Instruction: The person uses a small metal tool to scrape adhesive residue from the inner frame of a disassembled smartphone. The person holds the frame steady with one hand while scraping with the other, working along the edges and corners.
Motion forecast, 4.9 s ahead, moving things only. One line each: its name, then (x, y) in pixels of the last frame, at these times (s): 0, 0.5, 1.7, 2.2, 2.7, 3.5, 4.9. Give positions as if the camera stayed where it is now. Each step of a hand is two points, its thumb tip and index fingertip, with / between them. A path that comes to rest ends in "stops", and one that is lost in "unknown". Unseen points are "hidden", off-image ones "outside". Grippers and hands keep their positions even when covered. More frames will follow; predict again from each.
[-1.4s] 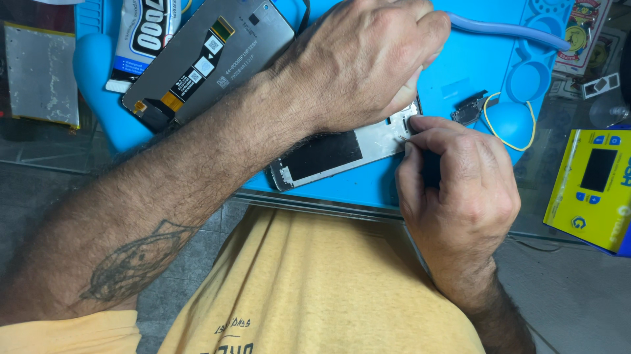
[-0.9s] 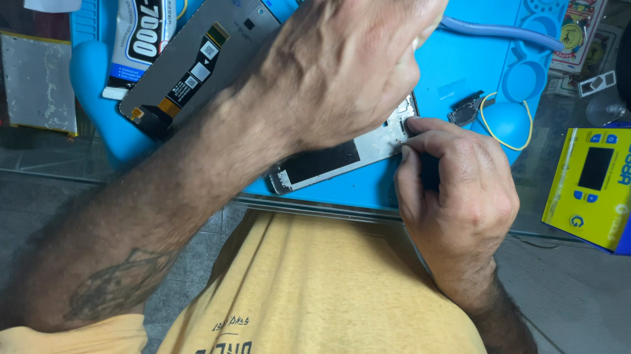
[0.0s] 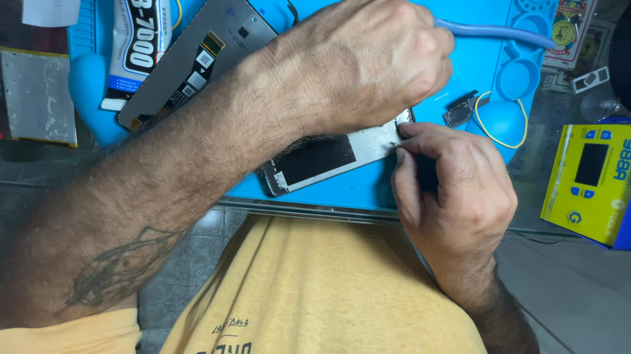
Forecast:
small metal scraping tool with black handle: (422, 162) (420, 161) (438, 115) (440, 125) (436, 128) (429, 121) (423, 87)
smartphone inner frame: (343, 150) (342, 146) (351, 119) (338, 104) (341, 105) (345, 111) (341, 104)
left hand: (415, 77)/(404, 90) (405, 65)/(408, 67) (347, 171)/(330, 85) (331, 136)/(330, 90) (335, 138)/(333, 90) (341, 147)/(333, 93) (334, 134)/(331, 90)
right hand: (408, 144)/(412, 149) (406, 143)/(410, 148) (430, 98)/(434, 102) (433, 104)/(437, 109) (436, 112)/(433, 112) (430, 109)/(423, 109) (408, 66)/(416, 75)

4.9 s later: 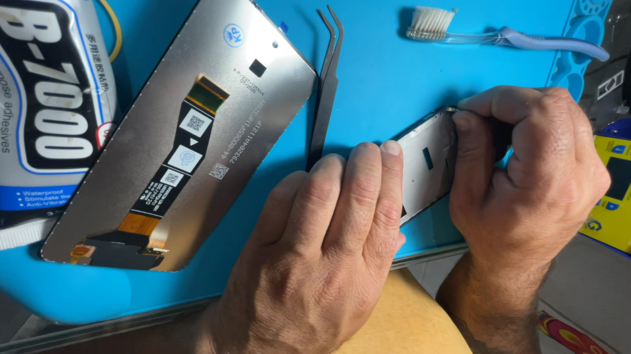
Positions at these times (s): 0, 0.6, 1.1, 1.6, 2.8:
small metal scraping tool with black handle: (498, 130) (495, 140) (495, 143) (511, 140) (494, 146)
left hand: (409, 215)/(391, 147) (405, 217)/(387, 147) (414, 221)/(387, 146) (413, 221)/(388, 147) (417, 227)/(390, 146)
right hand: (477, 99)/(484, 110) (472, 111)/(483, 126) (472, 108)/(486, 124) (480, 108)/(497, 128) (474, 128)/(495, 137)

